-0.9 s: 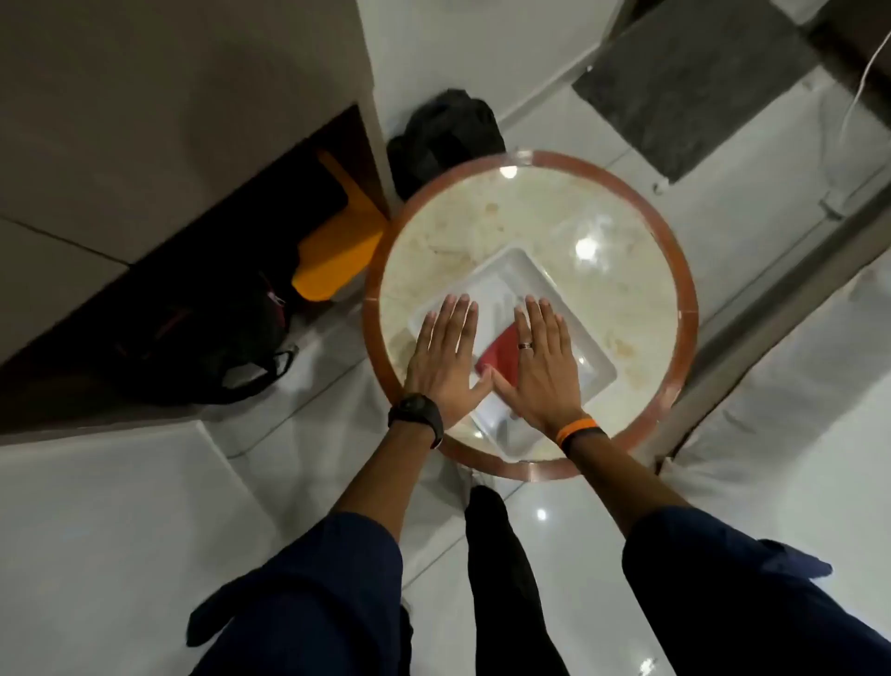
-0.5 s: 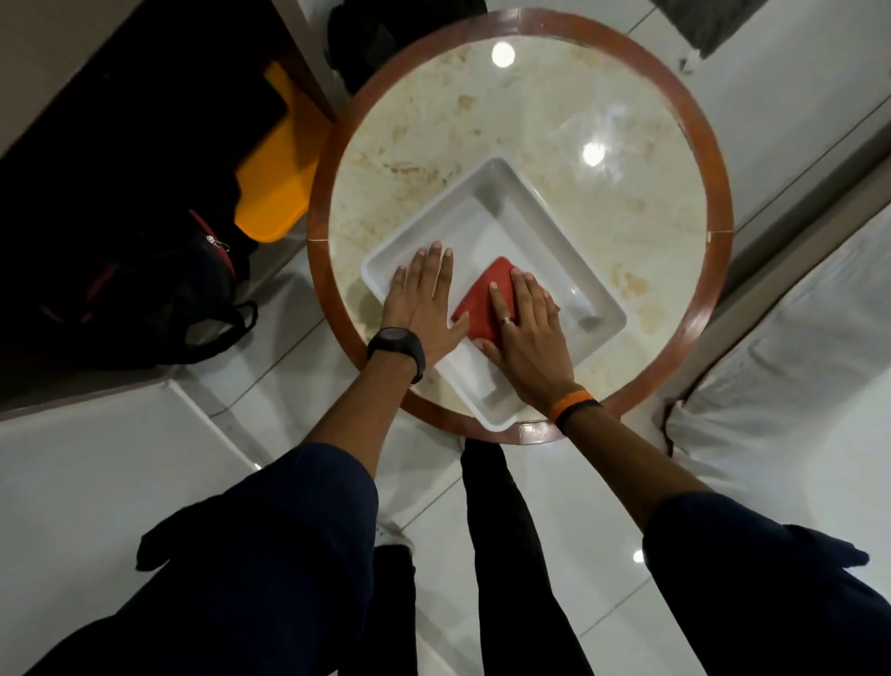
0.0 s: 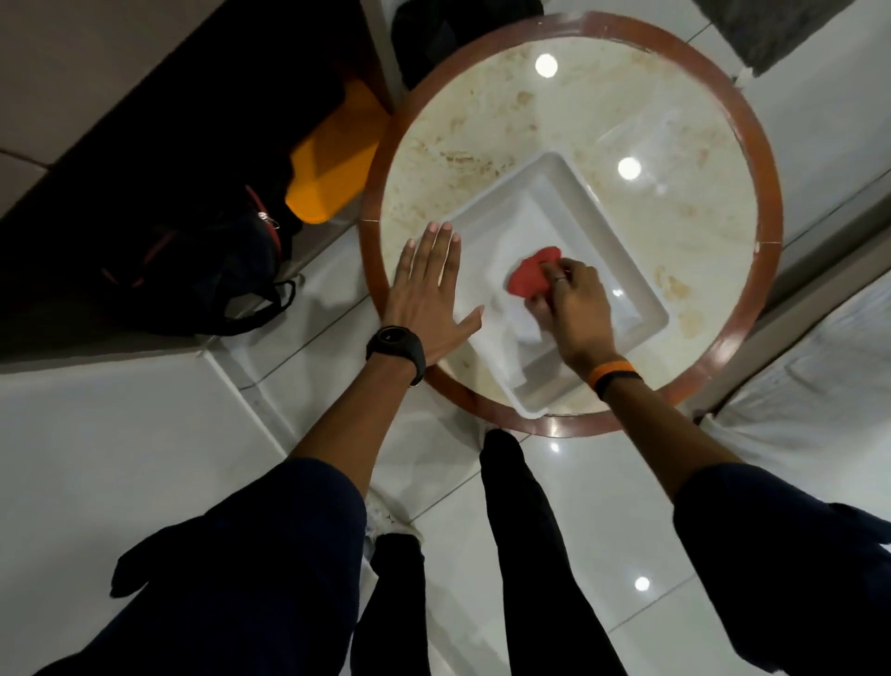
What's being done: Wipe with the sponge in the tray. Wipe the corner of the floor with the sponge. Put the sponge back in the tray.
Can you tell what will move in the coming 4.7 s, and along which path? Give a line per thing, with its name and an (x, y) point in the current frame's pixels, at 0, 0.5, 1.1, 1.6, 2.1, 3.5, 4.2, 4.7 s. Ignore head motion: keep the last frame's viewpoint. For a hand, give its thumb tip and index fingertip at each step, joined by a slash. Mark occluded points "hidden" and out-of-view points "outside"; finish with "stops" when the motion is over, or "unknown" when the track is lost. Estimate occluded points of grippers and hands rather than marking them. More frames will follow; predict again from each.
red sponge cloth: (536, 275) (302, 383) (279, 427) (261, 421) (260, 419) (312, 493) (329, 454) (483, 313)
left hand: (475, 306)/(442, 237) (292, 418)/(241, 381) (262, 468)/(237, 428) (254, 445)/(239, 417) (254, 449)/(239, 417) (275, 497)/(258, 450) (299, 482)/(271, 429) (435, 395)/(386, 309)
right hand: (536, 297)/(552, 266) (315, 405)/(314, 365) (281, 426)/(281, 418) (248, 427)/(263, 410) (246, 416)/(254, 407) (308, 486)/(310, 484) (334, 455)/(331, 434) (492, 340)/(477, 304)

